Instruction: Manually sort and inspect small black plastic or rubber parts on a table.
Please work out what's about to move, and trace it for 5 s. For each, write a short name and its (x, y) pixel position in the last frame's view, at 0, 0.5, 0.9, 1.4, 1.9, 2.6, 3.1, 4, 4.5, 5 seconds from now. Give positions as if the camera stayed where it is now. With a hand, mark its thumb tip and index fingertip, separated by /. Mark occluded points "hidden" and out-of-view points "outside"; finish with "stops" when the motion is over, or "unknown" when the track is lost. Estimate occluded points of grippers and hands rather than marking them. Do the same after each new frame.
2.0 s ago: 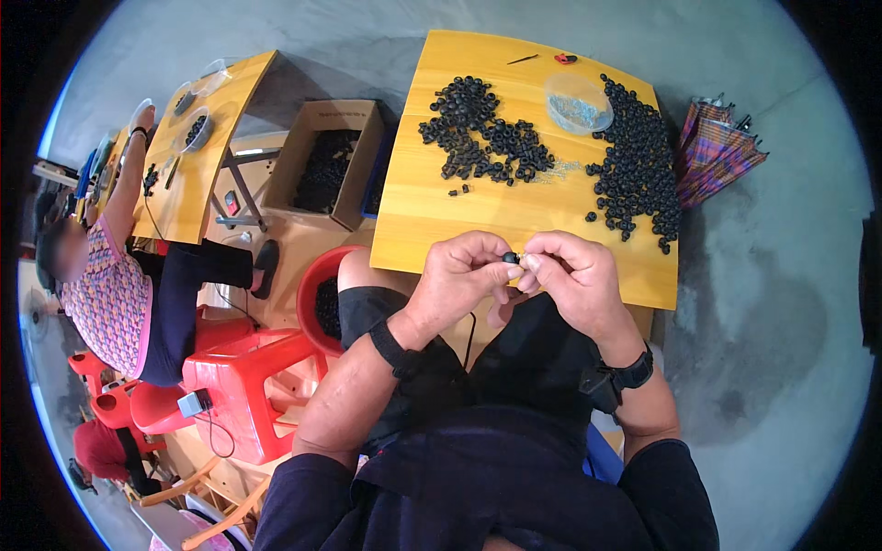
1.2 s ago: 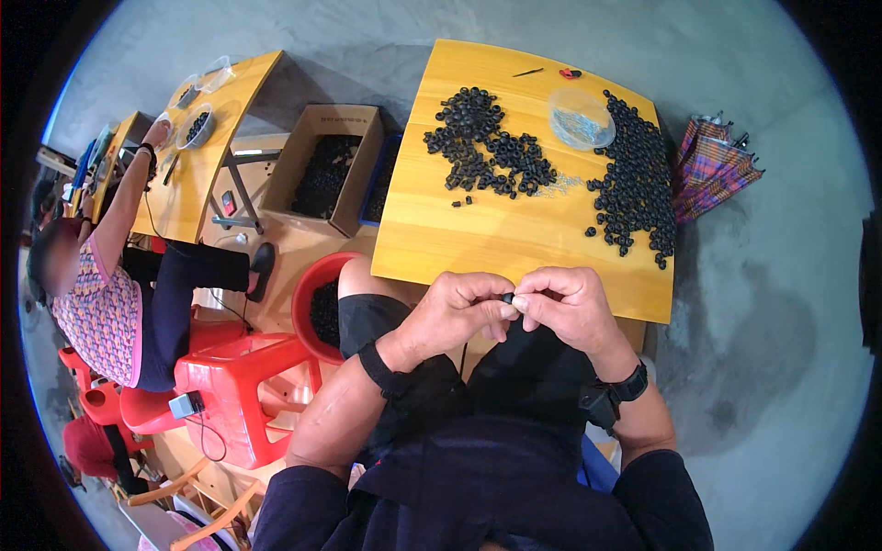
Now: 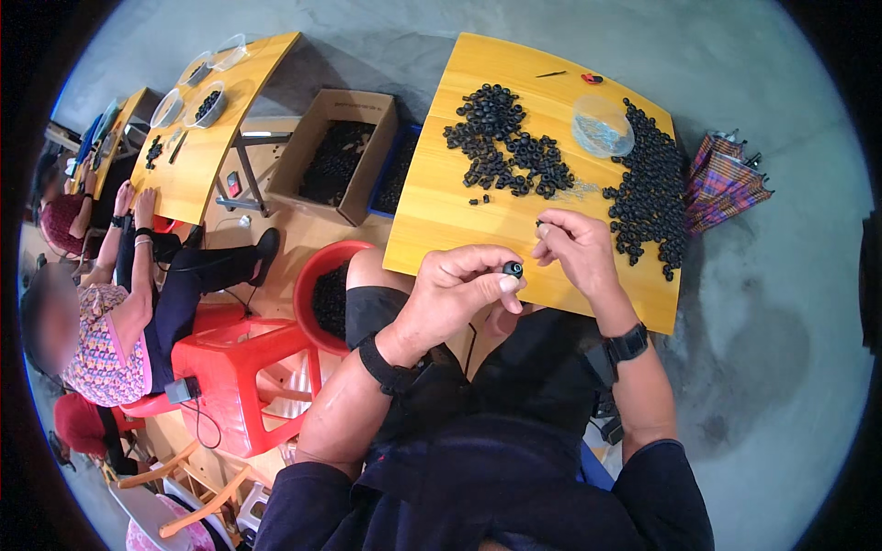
black plastic barrel housing: (513, 269) (510, 263) (506, 263) (504, 269) (497, 275) (490, 268) (503, 289) (516, 327) (511, 333) (527, 305)
small black plastic plunger: (539, 223) (527, 253) (509, 257) (505, 265) (500, 272) hidden hidden hidden hidden hidden
left hand: (511, 280)/(521, 263) (507, 275)/(518, 262) (507, 271)/(518, 266) (507, 283)/(514, 272) (507, 289)/(508, 280) (501, 285)/(503, 279) (509, 303)/(514, 292) (521, 346)/(528, 334) (515, 356)/(522, 342) (514, 312)/(527, 287)
right hand: (546, 228)/(539, 228) (543, 254)/(532, 252) (529, 259)/(519, 259) (526, 261)/(512, 263) (517, 270)/(510, 273) (509, 259)/(499, 268) (522, 280)/(510, 284) (524, 328)/(514, 349) (518, 335)/(507, 363) (531, 293)/(527, 320)

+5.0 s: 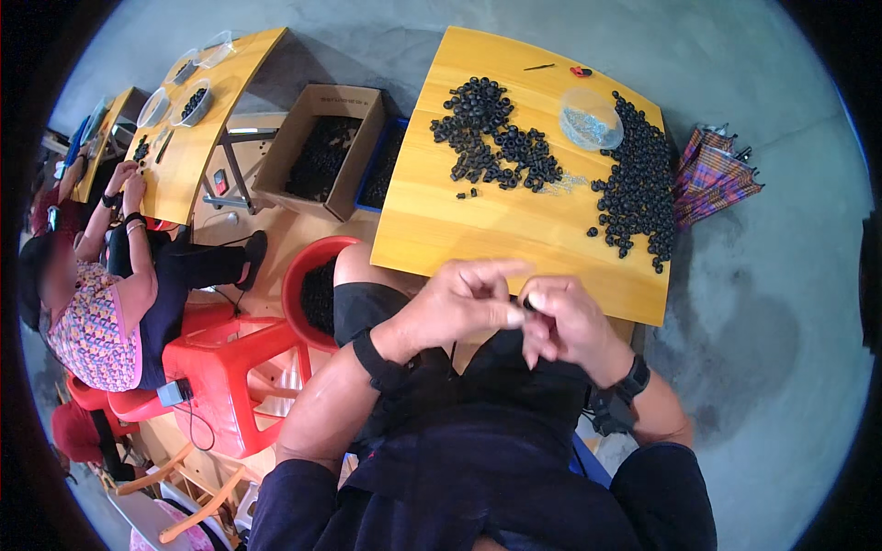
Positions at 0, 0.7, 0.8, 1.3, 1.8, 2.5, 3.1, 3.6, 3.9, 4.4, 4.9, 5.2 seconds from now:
black plastic barrel housing: (528, 303) (584, 235) hidden hidden hidden hidden hidden (595, 250) stops
black plastic barrel housing: hidden hidden hidden hidden (515, 202) (499, 194) (519, 244) (513, 290) (518, 306) (510, 300) (497, 282) (478, 261)
tiny metal spring: hidden hidden hidden hidden hidden (579, 217) (554, 249) hidden hidden hidden hidden hidden
left hand: (515, 309)/(526, 284) (504, 190)/(505, 178) (506, 188)/(507, 178) (511, 197)/(509, 193) (513, 204)/(514, 199) (500, 203)/(501, 192) (519, 257)/(522, 238) (518, 304)/(522, 291) (526, 315)/(524, 310) (515, 314)/(519, 304) (497, 298)/(502, 281) (478, 276)/(482, 256)
right hand: (531, 290)/(527, 316) (580, 235)/(586, 239) (578, 229)/(580, 226) (559, 202)/(560, 195) (571, 202)/(575, 200) (579, 219)/(578, 216) (568, 255)/(562, 244) (536, 302)/(529, 294) (537, 318)/(532, 309) (528, 305)/(523, 303) (516, 221)/(510, 216) (498, 199)/(501, 184)

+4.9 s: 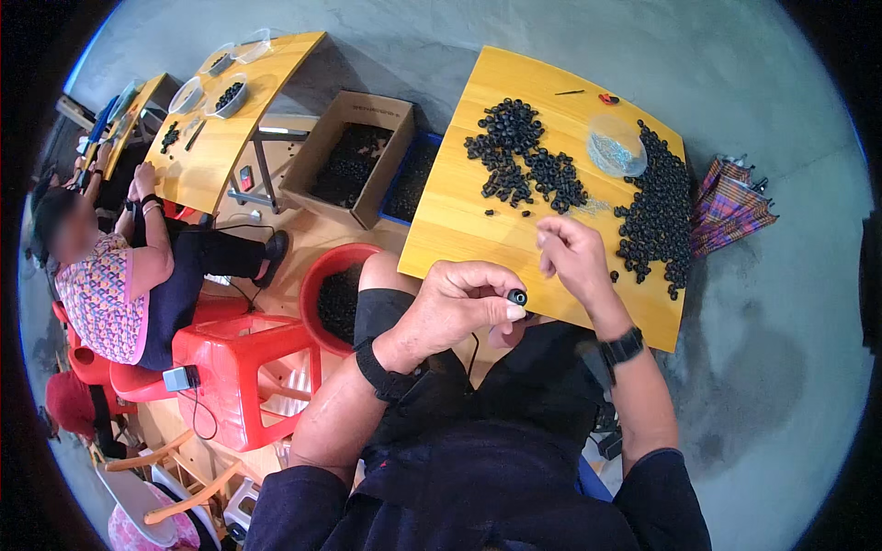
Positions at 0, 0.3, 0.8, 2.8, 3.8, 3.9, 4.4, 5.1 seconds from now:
black plastic barrel housing: (517, 296) (500, 274) (490, 254) (495, 279) (507, 308) (516, 311) (523, 319) (532, 333)
small black plastic plunger: (525, 214) (524, 214) (541, 223) (501, 279) hidden hidden hidden hidden
left hand: (516, 311)/(522, 295) (499, 288)/(504, 269) (493, 267)/(497, 254) (504, 292)/(506, 282) (508, 319)/(515, 309) (518, 325)/(524, 317) (531, 330)/(536, 326) (536, 345)/(542, 330)
right hand: (538, 242)/(532, 237) (522, 220)/(526, 207) (544, 217)/(541, 227) (513, 270)/(502, 274) (523, 298)/(512, 301) (533, 302)/(523, 307) (539, 306)/(525, 336) (539, 320)/(529, 354)

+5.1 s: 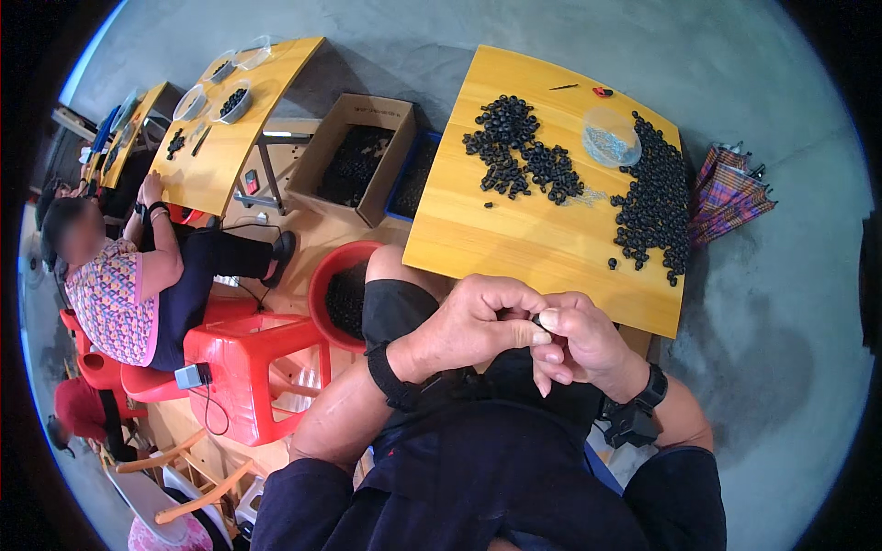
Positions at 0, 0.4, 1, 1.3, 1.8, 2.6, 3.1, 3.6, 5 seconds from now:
black plastic barrel housing: (537, 320) (586, 250) (590, 237) hidden hidden hidden hidden hidden (601, 242)
black plastic barrel housing: hidden hidden hidden (554, 206) (536, 233) (555, 223) (557, 222) (552, 229) (530, 302)
tiny metal spring: hidden hidden hidden hidden hidden hidden (585, 207) (584, 236) hidden
left hand: (542, 331)/(547, 317) (490, 273)/(487, 258) (543, 207)/(546, 195) (547, 210)/(545, 204) (532, 238)/(530, 234) (549, 233)/(537, 223) (558, 230)/(549, 224) (556, 240)/(556, 224) (531, 312)/(538, 304)
right hand: (544, 307)/(536, 340) (583, 259)/(594, 260) (591, 242)/(595, 241) (579, 216)/(580, 209) (574, 221)/(576, 222) (578, 219)/(579, 219) (589, 211)/(588, 209) (592, 232)/(585, 230) (544, 304)/(540, 303)

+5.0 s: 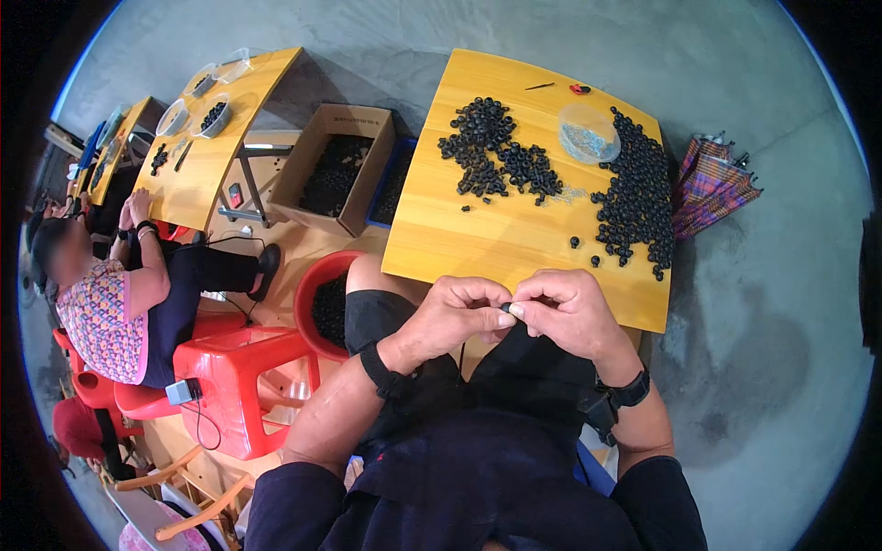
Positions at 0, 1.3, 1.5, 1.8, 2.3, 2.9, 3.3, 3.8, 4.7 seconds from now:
black plastic barrel housing: (506, 307) (489, 290) (483, 270) (485, 269) (474, 276) (482, 278) (481, 278) (479, 277) (482, 284)
small black plastic plunger: hidden hidden (521, 183) (531, 204) (526, 239) (516, 249) (499, 268) (488, 272) (487, 282)
left hand: (507, 317)/(514, 308) (487, 301)/(494, 291) (482, 284)/(490, 272) (483, 280)/(491, 271) (473, 284)/(480, 273) (479, 290)/(486, 273) (480, 291)/(487, 276) (477, 291)/(487, 276) (482, 295)/(487, 289)
right hand: (519, 308)/(515, 308) (525, 194)/(530, 195) (525, 192)/(529, 192) (533, 205)/(529, 203) (536, 236)/(525, 229) (530, 246)/(515, 237) (512, 274)/(500, 257) (502, 278)/(491, 266) (498, 274)/(487, 277)

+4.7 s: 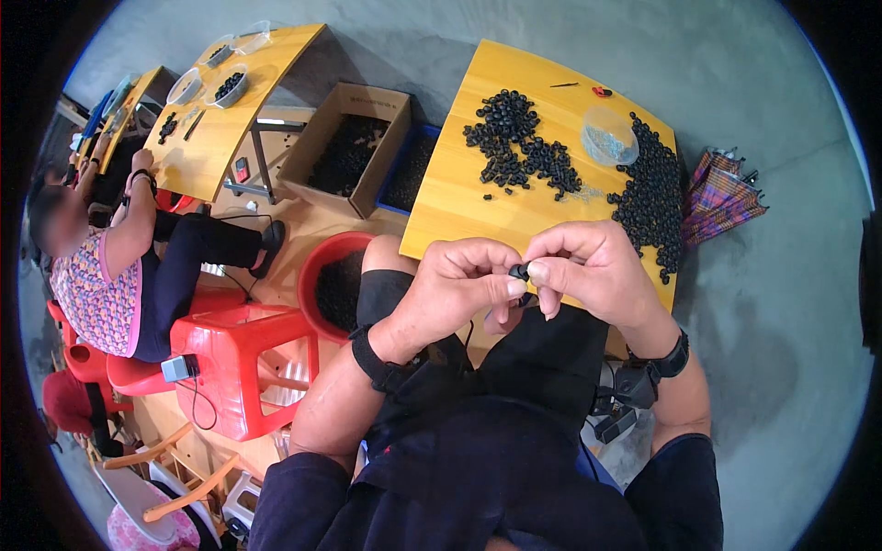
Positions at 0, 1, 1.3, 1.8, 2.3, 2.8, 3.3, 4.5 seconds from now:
black plastic barrel housing: (518, 271) (521, 277) (532, 300) (548, 302) (550, 321) hidden hidden hidden
black plastic barrel housing: (558, 196) (558, 196) (558, 196) (558, 196) (558, 196) (558, 196) (558, 196) (532, 208)
left hand: (519, 282)/(522, 277) (524, 287)/(525, 284) (532, 318)/(534, 308) (556, 311)/(557, 306) (558, 334)/(559, 330) (548, 332)/(553, 320) (485, 280)/(478, 265) (508, 241)/(502, 214)
right hand: (539, 262)/(527, 264) (536, 271)/(525, 276) (547, 296)/(538, 299) (566, 292)/(550, 301) (562, 318)/(549, 347) (549, 309)/(543, 332) (582, 240)/(592, 235) (549, 205)/(534, 201)

